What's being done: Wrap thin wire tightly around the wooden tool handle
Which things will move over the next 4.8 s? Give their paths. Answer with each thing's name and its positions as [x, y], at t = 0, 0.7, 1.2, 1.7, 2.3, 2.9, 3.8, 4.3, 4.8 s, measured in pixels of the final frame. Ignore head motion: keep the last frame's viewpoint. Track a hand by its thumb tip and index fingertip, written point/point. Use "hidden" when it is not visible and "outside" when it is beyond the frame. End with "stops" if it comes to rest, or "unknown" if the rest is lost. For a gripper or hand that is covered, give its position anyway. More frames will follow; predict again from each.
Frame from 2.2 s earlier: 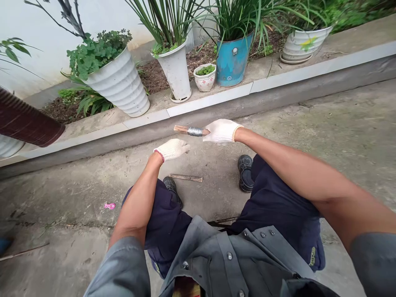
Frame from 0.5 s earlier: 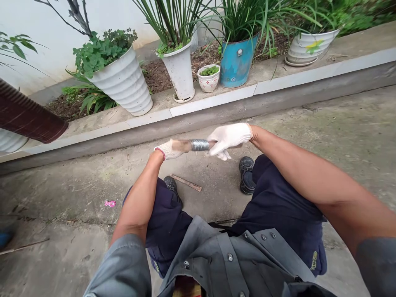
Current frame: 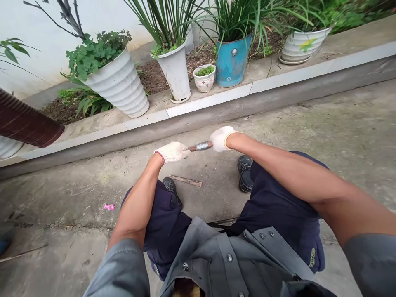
wooden stick with wire coil: [204, 146] [201, 148] [204, 140] [197, 133] [203, 151] [194, 133] stops
left hand: [190, 154]/[184, 160] [187, 150]/[183, 155] [189, 149]/[184, 158] [189, 152]/[184, 159] [190, 156]/[183, 162] [191, 150]/[187, 155] [187, 147]/[185, 152] [188, 148]/[182, 156] [191, 157]/[185, 161]
right hand: [217, 150]/[217, 148] [208, 162]/[213, 157] [214, 146]/[217, 143] [202, 143]/[209, 141] [215, 156]/[217, 153] [198, 146]/[204, 143] [199, 147]/[206, 145] unknown

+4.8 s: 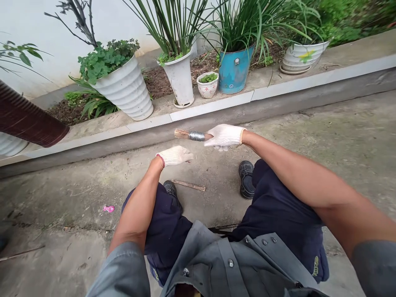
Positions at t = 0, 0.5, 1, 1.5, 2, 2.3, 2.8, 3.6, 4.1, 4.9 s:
wooden stick with wire coil: [200, 137] [206, 167] [197, 139] [205, 161] [201, 142] [198, 139] [205, 167] [201, 149] [206, 169] [199, 135]
left hand: [194, 160]/[188, 164] [192, 158]/[187, 162] [192, 154]/[188, 161] [188, 149]/[184, 156] [192, 153]/[187, 162] [193, 153]/[188, 161] [187, 147]/[184, 156] [192, 157]/[188, 161] [189, 155]/[184, 159] [192, 152]/[188, 160]
right hand: [204, 148]/[210, 146] [218, 174]/[222, 168] [200, 148]/[207, 147] [214, 171]/[218, 166] [209, 148]/[213, 145] [200, 149]/[208, 147] [216, 174]/[221, 168] [206, 160]/[213, 155] [216, 179]/[222, 170] [200, 144]/[208, 144]

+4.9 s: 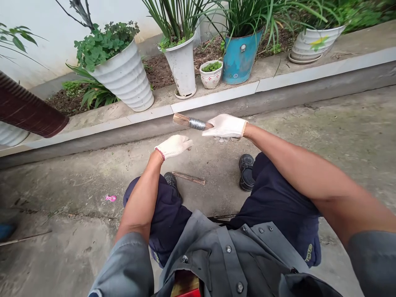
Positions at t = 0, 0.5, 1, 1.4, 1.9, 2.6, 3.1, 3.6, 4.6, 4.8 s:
wooden stick with wire coil: [200, 125] [208, 157] [202, 131] [207, 121] [208, 156] [203, 132] [208, 133] [208, 152] [208, 148] [211, 156]
right hand: [201, 135]/[209, 135] [218, 166]/[225, 160] [206, 139]/[214, 138] [205, 138]/[215, 139] [222, 162]/[224, 157] [205, 147]/[218, 145] [212, 141]/[223, 137] [214, 161]/[220, 157] [215, 160]/[224, 154] [221, 161]/[228, 157]

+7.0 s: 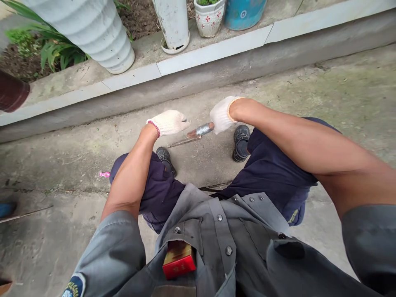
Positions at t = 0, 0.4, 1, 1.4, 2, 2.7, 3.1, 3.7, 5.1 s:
wooden stick with wire coil: [206, 128] [193, 99] [207, 139] [198, 102] [205, 135] [194, 96] [191, 93] [185, 82] [222, 103]
bare wooden stick: [184, 141] [184, 141] [184, 141] [184, 141] [195, 141] [192, 144] [193, 129] [193, 164] hidden
right hand: [214, 135]/[219, 128] [197, 114]/[209, 110] [218, 144]/[224, 137] [205, 111]/[215, 109] [214, 143]/[222, 137] [200, 104]/[207, 101] [194, 104]/[206, 99] [187, 101]/[203, 98] unknown

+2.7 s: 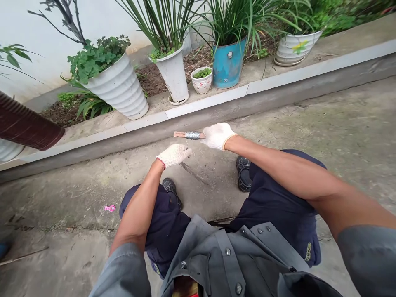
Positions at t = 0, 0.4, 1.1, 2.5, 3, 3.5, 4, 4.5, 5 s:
wooden stick with wire coil: [196, 135] [194, 134] [190, 128] [214, 137] stops
bare wooden stick: [196, 174] [197, 162] [202, 185] hidden hidden [198, 181] [193, 177] [196, 176] [203, 160]
left hand: [192, 151]/[187, 159] [194, 150]/[191, 153] [203, 177]/[199, 185] unknown
right hand: [201, 141]/[207, 138] [197, 142]/[206, 137] [191, 141]/[202, 138] unknown

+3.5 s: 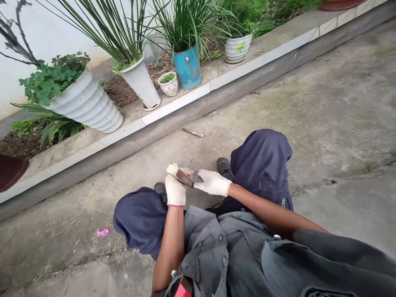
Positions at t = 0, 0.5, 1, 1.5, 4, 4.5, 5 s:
bare wooden stick: [185, 176] [179, 173] [180, 170] [183, 155] [178, 113] [188, 112] [198, 111]
left hand: [175, 162]/[183, 172] [175, 162]/[182, 173] [166, 155]/[175, 162] [177, 155]/[181, 163] [174, 137]/[177, 140] [174, 134]/[175, 137] [185, 135]/[185, 141]
right hand: [195, 187]/[195, 180] [186, 187]/[188, 187] [185, 181]/[187, 185] [177, 165]/[186, 165] [183, 118]/[191, 116] unknown

